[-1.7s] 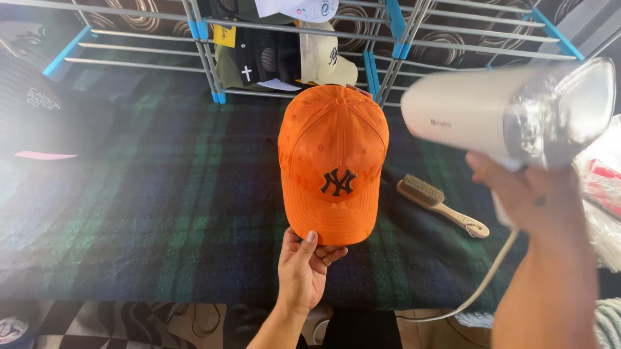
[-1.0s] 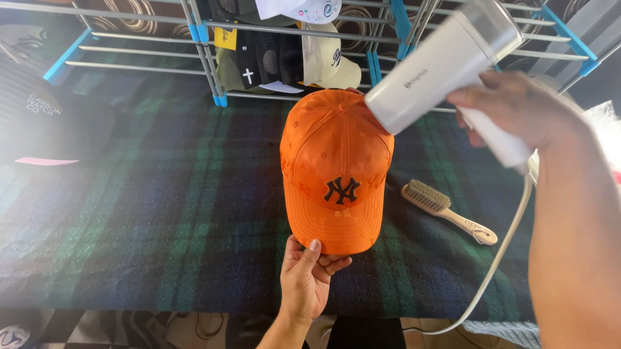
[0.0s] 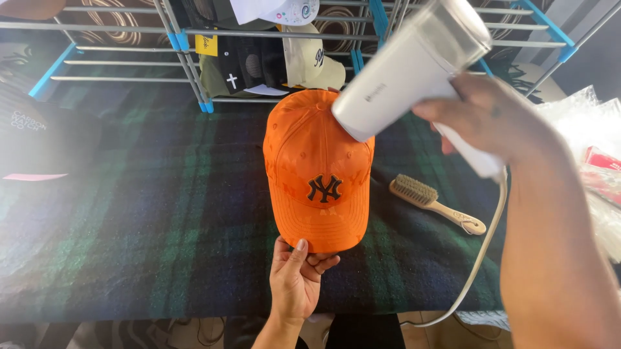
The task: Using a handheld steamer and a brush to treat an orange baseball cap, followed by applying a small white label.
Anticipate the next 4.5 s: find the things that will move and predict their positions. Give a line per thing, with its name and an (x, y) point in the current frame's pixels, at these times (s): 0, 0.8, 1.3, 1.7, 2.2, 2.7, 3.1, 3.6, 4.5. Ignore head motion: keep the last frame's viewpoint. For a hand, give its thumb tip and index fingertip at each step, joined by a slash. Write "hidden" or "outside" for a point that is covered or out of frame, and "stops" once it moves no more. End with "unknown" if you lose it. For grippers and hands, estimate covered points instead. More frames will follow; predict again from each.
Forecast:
white handheld steamer: (417, 76) (439, 105) (364, 30) (479, 51) (462, 84) (442, 61) (394, 49) (390, 76) (438, 110)
small white label tag: hidden hidden hidden hidden hidden (321, 74) (314, 97) stops
left hand: (301, 241)/(299, 237) (301, 242)/(299, 233) (304, 242)/(299, 234) (289, 245)/(285, 241) (365, 101)/(340, 97) (312, 81)/(321, 81) (285, 102)/(303, 98) (279, 100)/(295, 98) (277, 102)/(294, 100)
right hand: (423, 106)/(419, 98) (438, 142)/(443, 159) (370, 38)/(386, 57) (485, 82)/(487, 101) (472, 111)/(485, 118) (460, 83)/(465, 86) (409, 51)/(407, 52) (393, 81)/(399, 95) (438, 132)/(434, 128)

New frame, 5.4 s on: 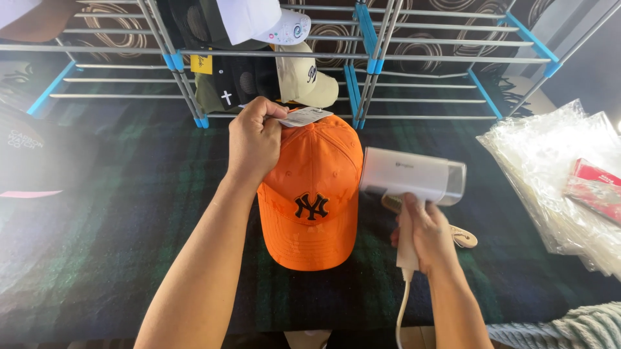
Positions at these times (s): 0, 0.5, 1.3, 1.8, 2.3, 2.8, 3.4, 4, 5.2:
white handheld steamer: (412, 182) (417, 107) (398, 155) (418, 187) (428, 175) (419, 187) (385, 71) (416, 151) (392, 129)
left hand: (267, 121)/(285, 121) (269, 122)/(286, 118) (269, 122)/(286, 120) (268, 122)/(286, 122) (267, 121)/(285, 121) (268, 122)/(286, 121) (270, 124)/(288, 120) (272, 120)/(285, 121) (284, 122)/(290, 125)
right hand: (410, 193)/(403, 206) (423, 132)/(422, 130) (402, 158)/(400, 176) (412, 202)/(410, 219) (429, 190)/(421, 210) (413, 200)/(415, 219) (393, 81)/(405, 104) (425, 162)/(423, 170) (399, 130)/(401, 140)

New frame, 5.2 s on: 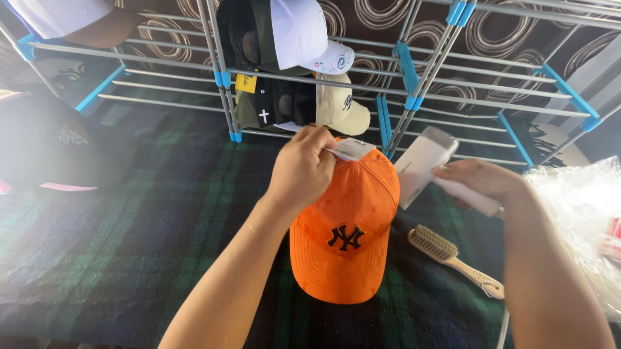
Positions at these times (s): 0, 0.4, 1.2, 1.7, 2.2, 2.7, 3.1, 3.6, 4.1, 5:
white handheld steamer: (427, 167) (411, 109) (552, 135) (276, 98) (330, 76) (358, 85) (306, 99) (256, 107) (252, 159) (244, 173)
left hand: (326, 150)/(331, 154) (330, 161)/(339, 158) (486, 218)/(464, 178) (315, 153)/(305, 157) (309, 97)/(298, 95) (336, 89)/(326, 78) (289, 116)/(276, 119) (255, 138)/(235, 130) (266, 184)/(273, 181) (264, 192)/(270, 193)
right hand: (435, 169)/(434, 178) (423, 113)/(421, 124) (520, 179)/(548, 174) (286, 256)/(288, 185) (388, 205)/(390, 181) (380, 211)/(394, 175) (381, 213)/(399, 176) (381, 214)/(405, 175) (375, 215)/(399, 176) (373, 210)/(392, 174)

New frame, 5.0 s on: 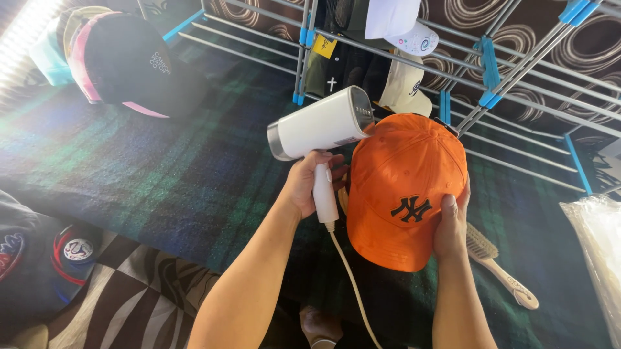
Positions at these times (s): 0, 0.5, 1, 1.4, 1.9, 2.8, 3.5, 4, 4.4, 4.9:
white handheld steamer: (318, 131) (316, 122) (314, 149) (305, 137) (447, 66) (307, 122) (406, 122) (318, 217) (375, 239) (386, 258)
orange baseball cap: (405, 191) (401, 193) (401, 195) (399, 195) (396, 197) (394, 195) (393, 197) (395, 190) stops
left hand: (334, 152)/(335, 156) (313, 156)/(298, 152) (321, 176)/(303, 181) (312, 169)/(293, 172) (405, 70)/(402, 65) (305, 144)/(286, 138) (376, 170)/(355, 136) (312, 243)/(287, 214) (340, 278)/(322, 244) (341, 285)/(328, 255)
right hand: (442, 190)/(462, 163) (435, 191)/(459, 170) (441, 192)/(460, 174) (435, 199)/(458, 184) (438, 208)/(452, 191) (434, 211)/(456, 192) (434, 241)/(431, 224) (424, 254)/(427, 235) stops

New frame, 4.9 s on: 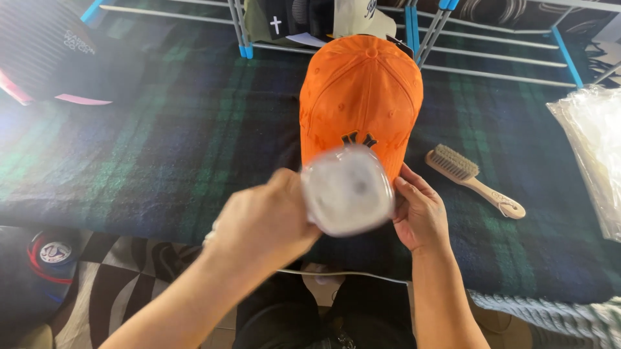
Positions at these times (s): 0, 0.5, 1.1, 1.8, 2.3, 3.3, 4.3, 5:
white handheld steamer: (347, 191) (480, 160) (298, 207) (397, 56) (278, 133) (279, 148) (483, 165) (514, 136)
orange baseball cap: (359, 121) (359, 117) (359, 123) (362, 136) (366, 125) (365, 126) (351, 119) (348, 121)
left hand: (305, 226)/(289, 200) (391, 160)/(415, 163) (265, 231)/(246, 225) (344, 119)/(318, 94) (266, 169)/(242, 114) (282, 168)/(268, 156) (406, 158)/(419, 146) (455, 130)/(453, 122)
right hand: (397, 180)/(400, 165) (417, 185)/(402, 172) (430, 176)/(400, 168) (395, 176)/(387, 156) (392, 174)/(388, 160) (395, 176)/(391, 160) (386, 186)/(398, 192) (382, 184)/(388, 184)

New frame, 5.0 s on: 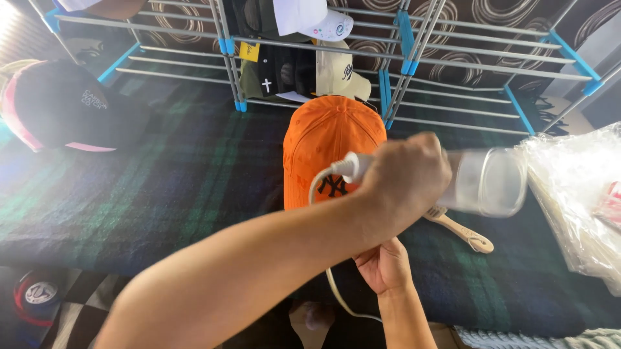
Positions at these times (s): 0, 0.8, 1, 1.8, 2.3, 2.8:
white handheld steamer: (461, 181) (468, 141) (381, 72) (171, 145) (160, 139) (163, 142)
orange baseball cap: (330, 165) (333, 163) (344, 181) (339, 169) stops
left hand: (420, 174)/(418, 167) (424, 156)/(429, 152) (363, 131)/(370, 125) (189, 149)/(179, 161) (207, 129)/(180, 151) (308, 68)/(330, 91)
right hand: (364, 222)/(368, 223) (370, 228)/(366, 216) (369, 228)/(369, 208) (396, 122)/(388, 115) (393, 113)/(382, 103) (400, 114)/(383, 110)

